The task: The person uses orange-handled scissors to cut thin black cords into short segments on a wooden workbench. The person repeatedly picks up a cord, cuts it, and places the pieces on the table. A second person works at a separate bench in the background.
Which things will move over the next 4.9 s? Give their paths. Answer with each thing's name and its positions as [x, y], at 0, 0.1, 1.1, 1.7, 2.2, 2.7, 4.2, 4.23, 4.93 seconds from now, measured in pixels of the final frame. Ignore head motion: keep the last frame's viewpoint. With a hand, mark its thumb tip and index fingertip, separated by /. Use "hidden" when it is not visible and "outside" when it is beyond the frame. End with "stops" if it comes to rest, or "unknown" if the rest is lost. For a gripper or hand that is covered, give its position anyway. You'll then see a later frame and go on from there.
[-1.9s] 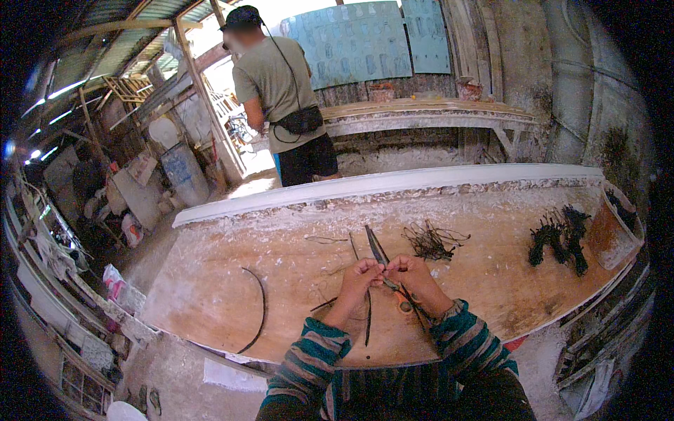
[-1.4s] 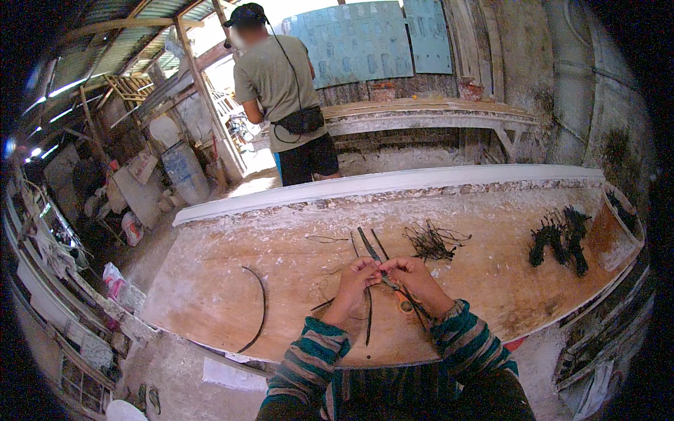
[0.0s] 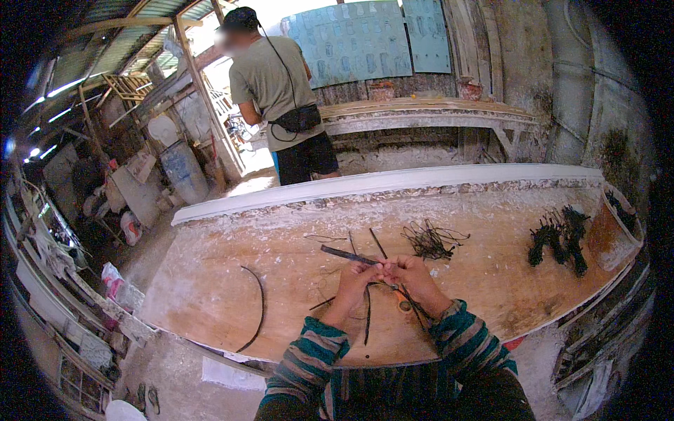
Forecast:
black rubber cord strip: [360, 259] [360, 259] [370, 243] [374, 243] [379, 248] [387, 254] [389, 264] [388, 264] [394, 260]

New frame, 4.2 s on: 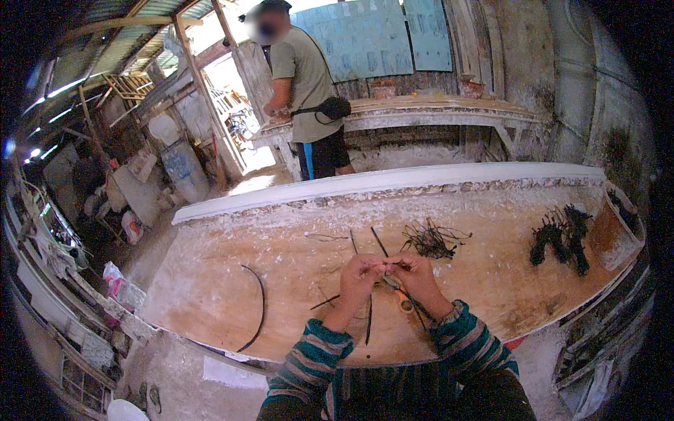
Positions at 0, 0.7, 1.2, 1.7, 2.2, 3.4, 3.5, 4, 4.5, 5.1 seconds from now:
left hand: [381, 265]/[377, 260] [384, 266]/[382, 260] [381, 260]/[382, 258] [383, 263]/[383, 257] [384, 263]/[385, 257] [387, 267]/[389, 262] [388, 271]/[391, 264] [391, 268]/[393, 271] [388, 269]/[389, 270] [377, 264]/[381, 262]
right hand: [388, 267]/[386, 262] [390, 264]/[390, 261] [391, 263]/[387, 263] [391, 262]/[387, 260] [391, 264]/[389, 263] [388, 269]/[386, 265] [387, 269]/[386, 265] [391, 268]/[392, 268] [400, 283]/[398, 285] [389, 276]/[391, 269]

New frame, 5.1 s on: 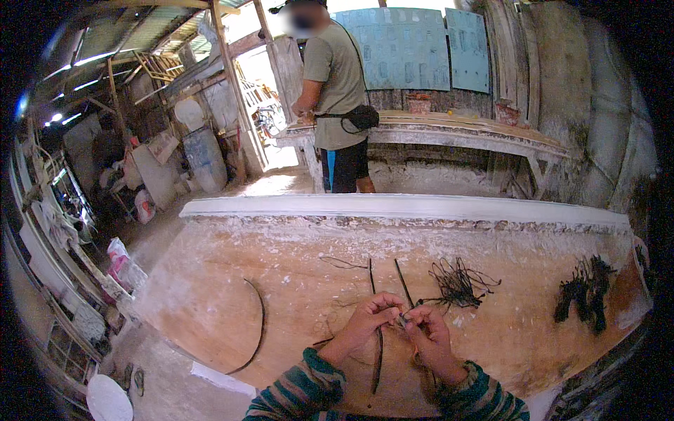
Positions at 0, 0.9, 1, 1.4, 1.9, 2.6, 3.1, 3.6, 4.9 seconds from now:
left hand: [396, 310]/[400, 307] [390, 297]/[390, 298] [389, 296]/[389, 297] [391, 297]/[390, 298] [391, 297]/[391, 300] [397, 304]/[400, 304] [398, 309]/[398, 307] [390, 305]/[389, 305] [408, 324]/[403, 314]
right hand: [407, 326]/[411, 319] [417, 315]/[421, 309] [416, 315]/[419, 310] [409, 320]/[410, 315] [406, 323]/[406, 320] [408, 322]/[407, 323] [407, 319]/[408, 322] [402, 320]/[402, 322] [420, 310]/[419, 308]

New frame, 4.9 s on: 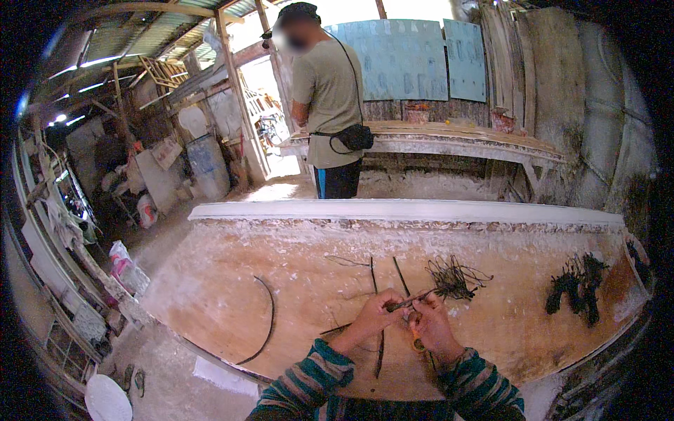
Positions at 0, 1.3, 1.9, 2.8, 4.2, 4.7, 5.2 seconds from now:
black rubber cord strip: [406, 302] [404, 292] [394, 289] [415, 304] [397, 305] [410, 304] [405, 295]
left hand: [406, 314]/[402, 305] [390, 293]/[388, 295] [378, 287]/[376, 291] [405, 319]/[400, 322] [391, 299]/[390, 294] [404, 312]/[404, 313] [395, 301]/[390, 303]
right hand: [417, 299]/[416, 298] [425, 295]/[428, 289] [418, 298]/[413, 295] [430, 294]/[433, 287] [406, 323]/[405, 322] [419, 300]/[424, 300] [424, 292]/[427, 290]

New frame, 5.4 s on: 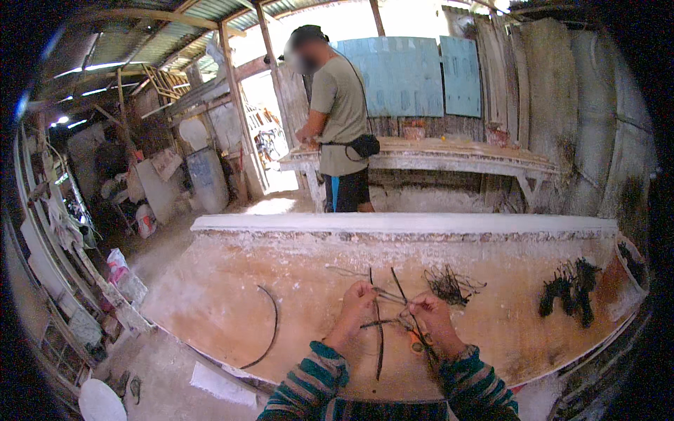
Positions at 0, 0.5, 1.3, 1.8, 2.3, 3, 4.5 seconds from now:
black rubber cord strip: [391, 296] [393, 303] [403, 297] [385, 310] [412, 317] [379, 314] [386, 310]
left hand: [376, 292]/[374, 294] [383, 298]/[383, 296] [389, 300]/[385, 301] [376, 295]/[377, 294] [405, 329]/[402, 330] [375, 293]/[375, 292] [376, 294]/[374, 291]
right hand: [411, 308]/[411, 309] [405, 318]/[406, 316] [422, 298]/[421, 296] [394, 330]/[394, 328] [417, 304]/[422, 302] [390, 335]/[386, 328] [397, 329]/[396, 326]

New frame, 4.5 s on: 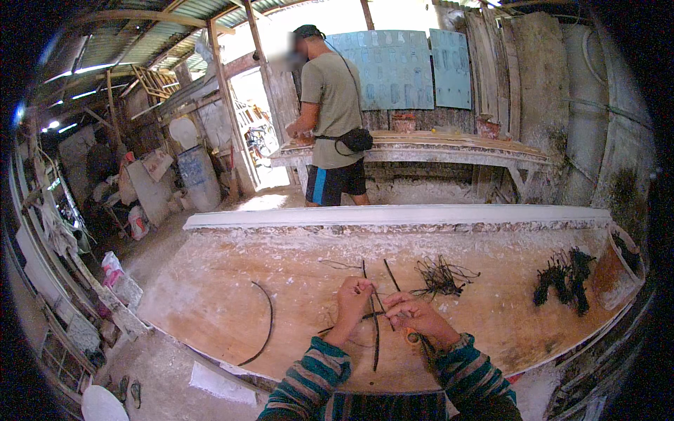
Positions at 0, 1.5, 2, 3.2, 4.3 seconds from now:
black rubber cord strip: [380, 302] [375, 306] [400, 300] [382, 297] [414, 299]
left hand: [370, 286]/[368, 284] [370, 288]/[367, 287] [394, 303]/[393, 302] [369, 284]/[365, 284] [406, 318]/[408, 322]
right hand: [392, 321]/[391, 319] [385, 328]/[383, 322] [398, 305]/[404, 304] [393, 310]/[391, 305] [424, 285]/[422, 280]

